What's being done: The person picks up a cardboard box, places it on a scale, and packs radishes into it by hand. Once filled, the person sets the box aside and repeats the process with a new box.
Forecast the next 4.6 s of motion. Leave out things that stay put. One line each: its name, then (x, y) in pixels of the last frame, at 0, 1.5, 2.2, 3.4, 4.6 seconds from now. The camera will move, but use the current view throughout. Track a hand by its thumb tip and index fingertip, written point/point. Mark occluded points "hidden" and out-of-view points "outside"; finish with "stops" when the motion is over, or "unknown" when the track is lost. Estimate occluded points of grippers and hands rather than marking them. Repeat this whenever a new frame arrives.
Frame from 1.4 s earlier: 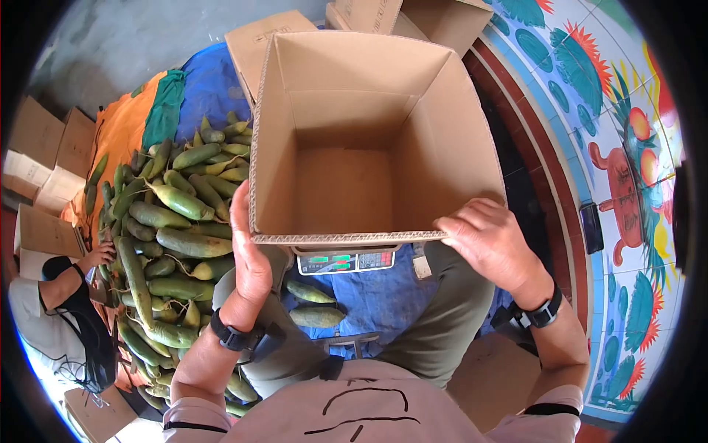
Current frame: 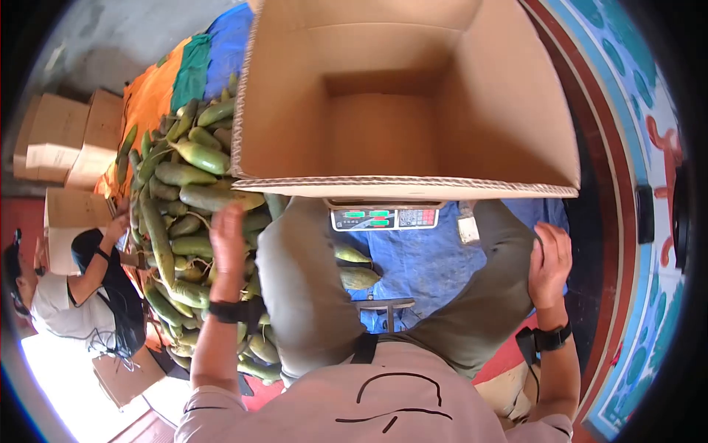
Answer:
open cardboard box: (398, 105) (398, 105) (398, 105) (398, 105) (407, 74)
tapered green radish: hidden (293, 235) (294, 231) (145, 228) (385, 115)
left hand: (235, 213)/(239, 207) (296, 276)/(296, 268) (295, 265)/(293, 252) (136, 298)/(142, 288) (336, 209)/(295, 156)
right hand: (539, 243)/(539, 228) (534, 245)/(531, 233) (536, 249)/(531, 240) (550, 269)/(555, 252) (402, 106)/(402, 95)

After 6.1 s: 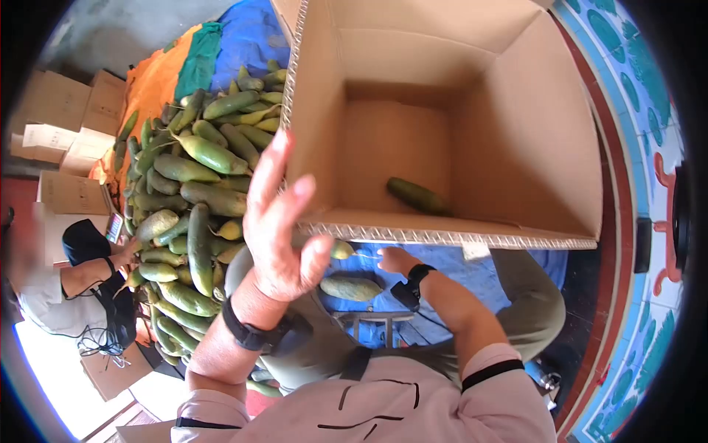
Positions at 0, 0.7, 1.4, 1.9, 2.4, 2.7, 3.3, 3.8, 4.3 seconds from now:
open cardboard box: (437, 133) (446, 106) (453, 96) (432, 98) (451, 103) (456, 129) (435, 149) (452, 106) (443, 101)
short green radish with yellow end: (335, 248) (442, 220) (648, 147) (463, 156) (411, 164) (397, 166) stops
plump dusty green radish: (351, 288) (351, 288) (351, 288) (351, 288) (351, 288) (351, 288) (370, 314) (426, 384) (406, 80)
left hand: (333, 242)/(308, 170) (341, 241)/(313, 171) (338, 224)/(321, 200) (355, 240)/(330, 220) (340, 227)/(324, 204) (338, 236)/(325, 196) (333, 258)/(330, 215) (336, 233)/(324, 199) (350, 240)/(332, 220)
right hand: (377, 267)/(378, 256) (375, 297)/(379, 299) unknown

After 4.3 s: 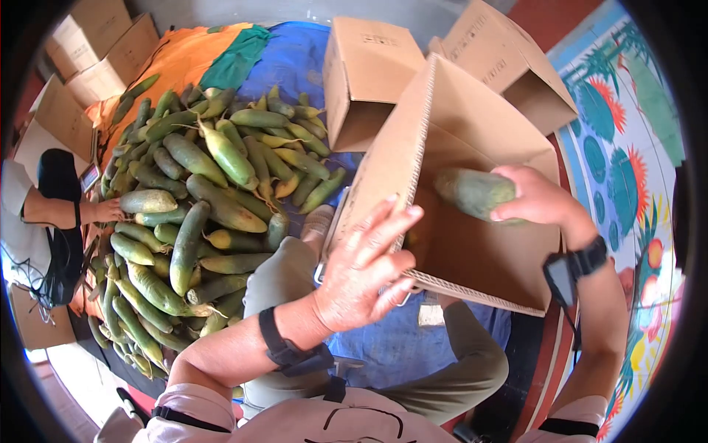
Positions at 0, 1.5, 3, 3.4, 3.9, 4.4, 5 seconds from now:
open cardboard box: (454, 194) (448, 191) (467, 193) (449, 189) (469, 204) (465, 212) (461, 217)
plump dusty green radish: (478, 194) hidden hidden hidden hidden hidden (368, 247)
long dark green radish: (189, 246) (190, 233) (523, 237) (433, 208) (411, 214) stops
left hand: (407, 281)/(406, 264) (203, 241)/(188, 224) (413, 290)/(416, 253) (421, 295)/(410, 265) (414, 287)/(400, 263) (410, 266)/(412, 251) (439, 280)/(408, 237)
right hand: (495, 219)/(490, 185) (494, 346)/(509, 320) (542, 272)/(564, 231) (449, 216)/(453, 188) (498, 219)/(492, 206) (521, 331)/(516, 328) (383, 343)/(381, 344)

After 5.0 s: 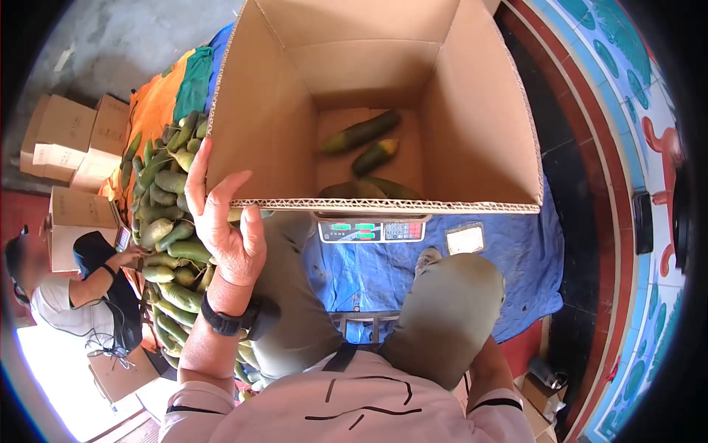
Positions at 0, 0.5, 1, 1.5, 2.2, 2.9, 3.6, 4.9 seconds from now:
open cardboard box: (371, 116) (357, 102) (357, 102) (357, 102) (357, 102) (345, 99) (320, 96) (336, 106)
green radish with thin root: (222, 256) (222, 256) (246, 249) (235, 261) (279, 353) (419, 113) (404, 161) hidden
left hand: (256, 204)/(244, 170) (228, 231)/(200, 171) (226, 261)/(216, 247) (229, 278)/(215, 273) (207, 387)/(224, 331) (299, 250)/(259, 189) (293, 250)/(258, 198) (230, 293)/(216, 281)
right hand: (417, 287)/(417, 288) (426, 285)/(426, 286) (435, 290)/(435, 291) (464, 291)/(461, 291) (368, 380)/(347, 378) (492, 159)/(499, 106) (441, 163)/(436, 142) (407, 162)/(407, 154)

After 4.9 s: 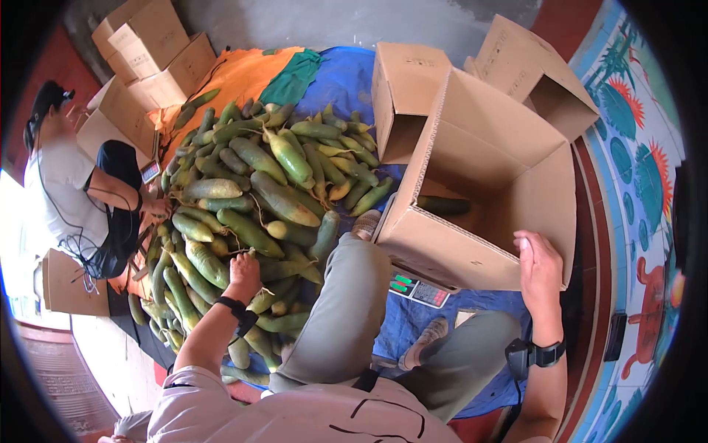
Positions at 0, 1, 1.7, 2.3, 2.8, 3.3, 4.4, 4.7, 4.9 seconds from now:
open cardboard box: (485, 188) (520, 181) (504, 173) (479, 179) (475, 184) (477, 177) (509, 184) (506, 177) (506, 175)
thick dusty green radish: (277, 270) (458, 278) (501, 238) hidden hidden hidden hidden hidden hidden
green radish with round yellow end: (291, 233) (291, 233) (291, 233) (291, 233) (291, 233) (296, 235) (520, 224) (493, 261) (485, 241)
left hand: (259, 284)/(251, 266) (437, 285)/(431, 264) (433, 259)/(444, 215) (431, 255)/(440, 208) (273, 229)/(263, 217) (274, 220)/(276, 228) (442, 241)/(448, 211) (430, 255)/(432, 229) (433, 257)/(431, 231)
right hand: (523, 241)/(521, 237) (506, 314)/(532, 267) (529, 241)/(537, 230) (523, 258)/(522, 250) (527, 253)/(529, 246) (525, 250)/(526, 242) (538, 253)/(549, 212) (516, 266)/(516, 241) (513, 253)/(509, 229)

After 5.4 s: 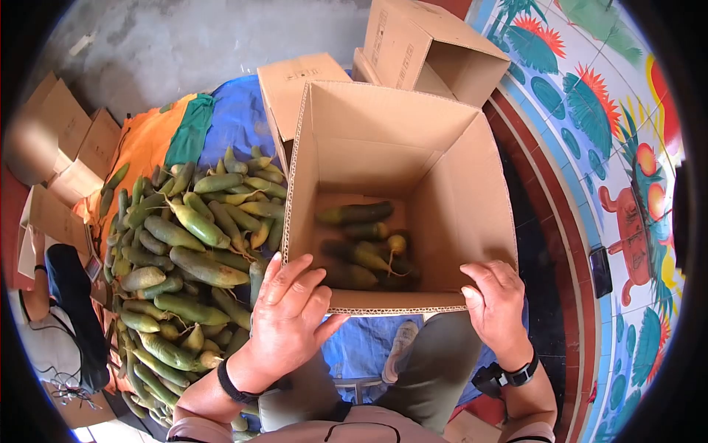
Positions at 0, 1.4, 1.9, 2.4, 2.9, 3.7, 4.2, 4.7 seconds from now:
open cardboard box: (398, 205) (372, 193) (381, 194) (388, 209) (393, 221) (401, 235) (458, 333) (458, 333)
large curved radish with a split: (257, 282) (260, 293) (251, 304) (240, 315) (227, 328) (175, 334) (148, 323) (375, 323)
left hand: (336, 316)/(324, 292) (267, 278)/(262, 259) (267, 287)/(265, 272) (269, 312)/(268, 302) (231, 340)/(220, 321) (133, 334)/(125, 322) unknown
right hand: (460, 287)/(465, 269) (470, 269)/(461, 258) (466, 272)/(460, 257) (460, 265)/(462, 253) (457, 262)/(461, 253) (461, 264)/(462, 256) (392, 430)/(412, 373) (459, 369)/(501, 285)

